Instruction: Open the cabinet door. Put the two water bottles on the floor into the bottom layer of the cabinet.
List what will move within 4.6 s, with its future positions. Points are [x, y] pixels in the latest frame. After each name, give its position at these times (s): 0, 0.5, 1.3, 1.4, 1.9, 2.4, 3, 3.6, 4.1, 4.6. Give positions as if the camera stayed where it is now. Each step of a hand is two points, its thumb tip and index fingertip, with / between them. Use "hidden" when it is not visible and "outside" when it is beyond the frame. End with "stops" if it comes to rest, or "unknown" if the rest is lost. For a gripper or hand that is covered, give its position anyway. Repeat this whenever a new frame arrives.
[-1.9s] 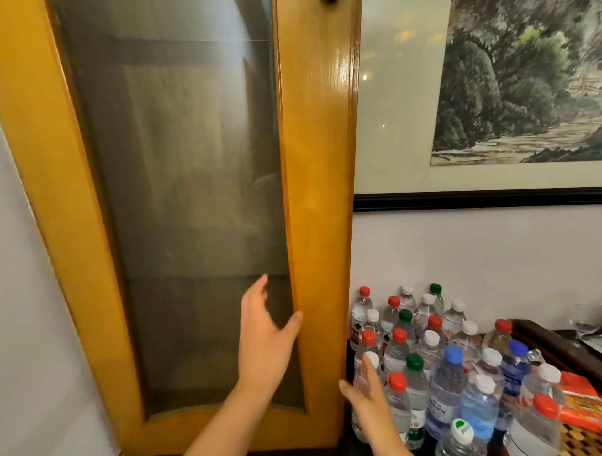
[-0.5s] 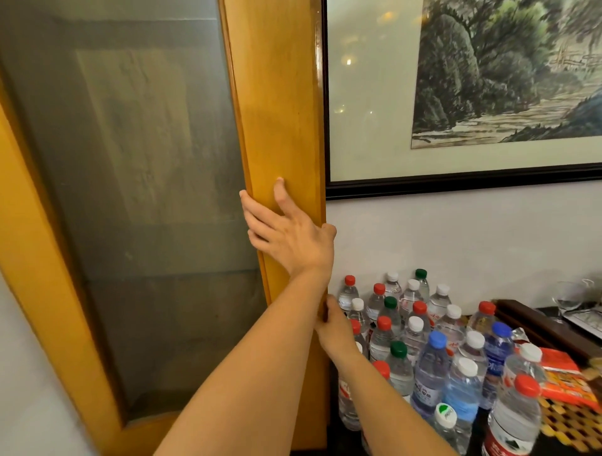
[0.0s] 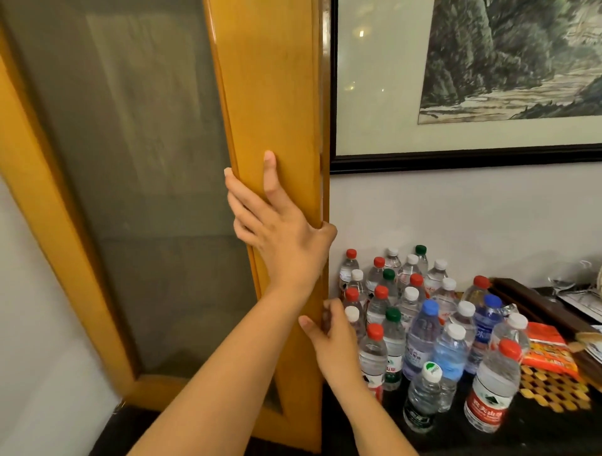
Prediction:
wooden cabinet door with glass panel: [174, 179] [148, 201] outside outside outside outside outside outside stops
left hand: [329, 222]/[266, 155] [332, 218]/[254, 155] unknown
right hand: [298, 315]/[311, 311] [298, 319]/[313, 300] outside outside unknown

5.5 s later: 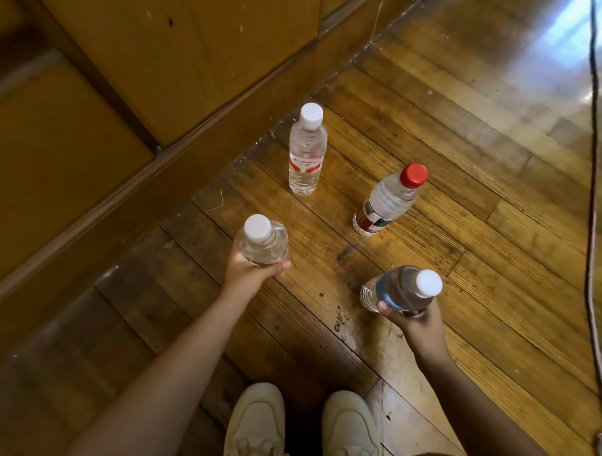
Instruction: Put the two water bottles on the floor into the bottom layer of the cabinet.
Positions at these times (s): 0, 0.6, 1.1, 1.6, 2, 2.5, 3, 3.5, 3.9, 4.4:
left hand: [289, 266]/[258, 231] [263, 223]/[160, 128] unknown
right hand: [378, 309]/[399, 275] outside unknown

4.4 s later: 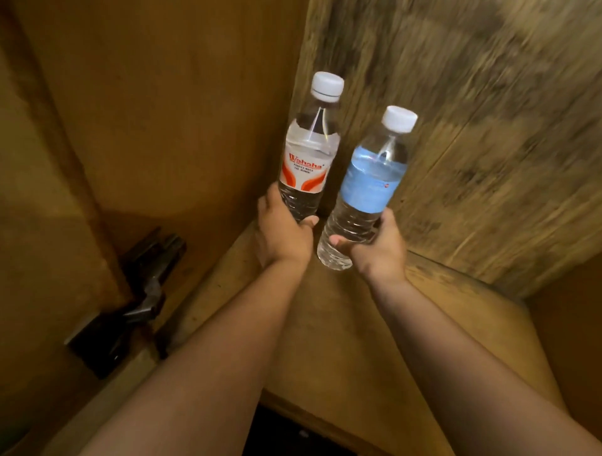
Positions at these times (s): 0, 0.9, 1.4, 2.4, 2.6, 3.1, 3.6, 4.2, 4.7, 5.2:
white-capped Wahaha water bottle: [308, 160] [303, 144] [299, 144] [289, 154] stops
water bottle with light blue label: [367, 188] [349, 159] [344, 158] [331, 168] stops
left hand: [313, 217]/[281, 183] [301, 214]/[266, 182] [309, 235]/[284, 187] [286, 375]/[301, 330] outside unknown
right hand: [326, 238]/[357, 209] [310, 202]/[351, 181] [320, 207]/[350, 177] [353, 358]/[348, 327] outside unknown

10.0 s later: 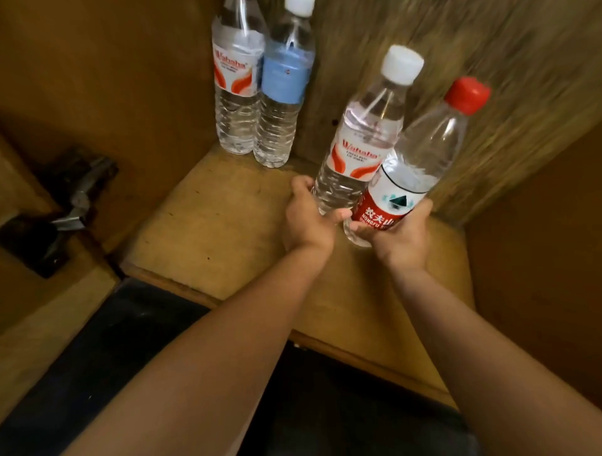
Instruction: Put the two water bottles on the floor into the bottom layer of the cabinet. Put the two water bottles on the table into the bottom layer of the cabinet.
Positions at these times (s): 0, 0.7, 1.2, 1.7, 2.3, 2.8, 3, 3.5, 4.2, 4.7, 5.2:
white-capped Wahaha water bottle: [360, 141] [327, 95] [327, 99] [322, 125] stops
red-capped Nongfu Spring water bottle: [409, 169] [372, 118] [372, 115] [363, 129] stops
red-capped Nongfu Spring water bottle: outside outside outside outside outside outside outside outside outside outside [479, 371]
left hand: [347, 210]/[315, 185] [319, 163]/[296, 160] [306, 158]/[287, 150] [304, 188]/[296, 170] [361, 392]/[387, 389] outside outside outside outside outside [483, 441]/[411, 323]
right hand: [350, 220]/[400, 200] [324, 168]/[370, 151] [322, 170]/[369, 150] [316, 196]/[359, 176] [420, 426]/[408, 397] outside outside outside outside outside outside

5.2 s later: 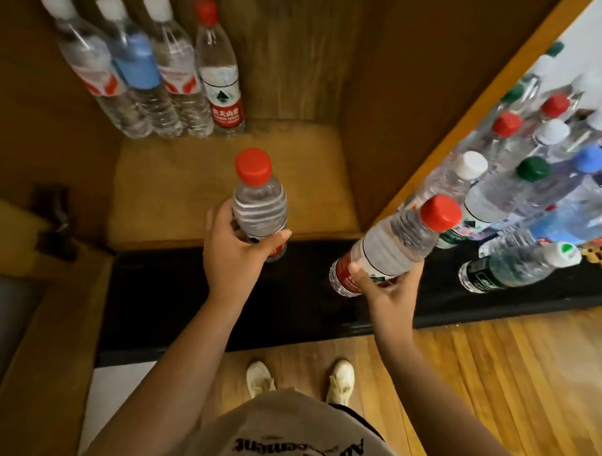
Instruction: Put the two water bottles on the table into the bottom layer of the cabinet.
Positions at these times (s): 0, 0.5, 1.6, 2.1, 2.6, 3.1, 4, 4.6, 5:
red-capped Nongfu Spring water bottle: [260, 205] [240, 148] [268, 91] [259, 81] [258, 85] [257, 75] stops
red-capped Nongfu Spring water bottle: [392, 248] [308, 167] [307, 93] [296, 81] [294, 80] stops
white-capped water bottle with red and white label: [447, 183] [447, 183] [447, 183] [447, 183] [447, 183] [447, 183] [447, 183] [446, 190] [442, 208]
left hand: [291, 232]/[255, 201] [269, 177]/[232, 151] [279, 142]/[252, 130] [270, 117]/[244, 114] [266, 125]/[243, 113] [278, 182]/[281, 166] [428, 247]/[404, 211] [462, 205]/[426, 165] [453, 223]/[424, 179]
right hand: [348, 269]/[391, 240] [285, 195]/[319, 165] [288, 134]/[317, 94] [280, 115]/[306, 76] [278, 113]/[304, 77] [289, 179]/[291, 151] [517, 285]/[520, 268] [526, 205]/[545, 164] [495, 181]/[514, 157]

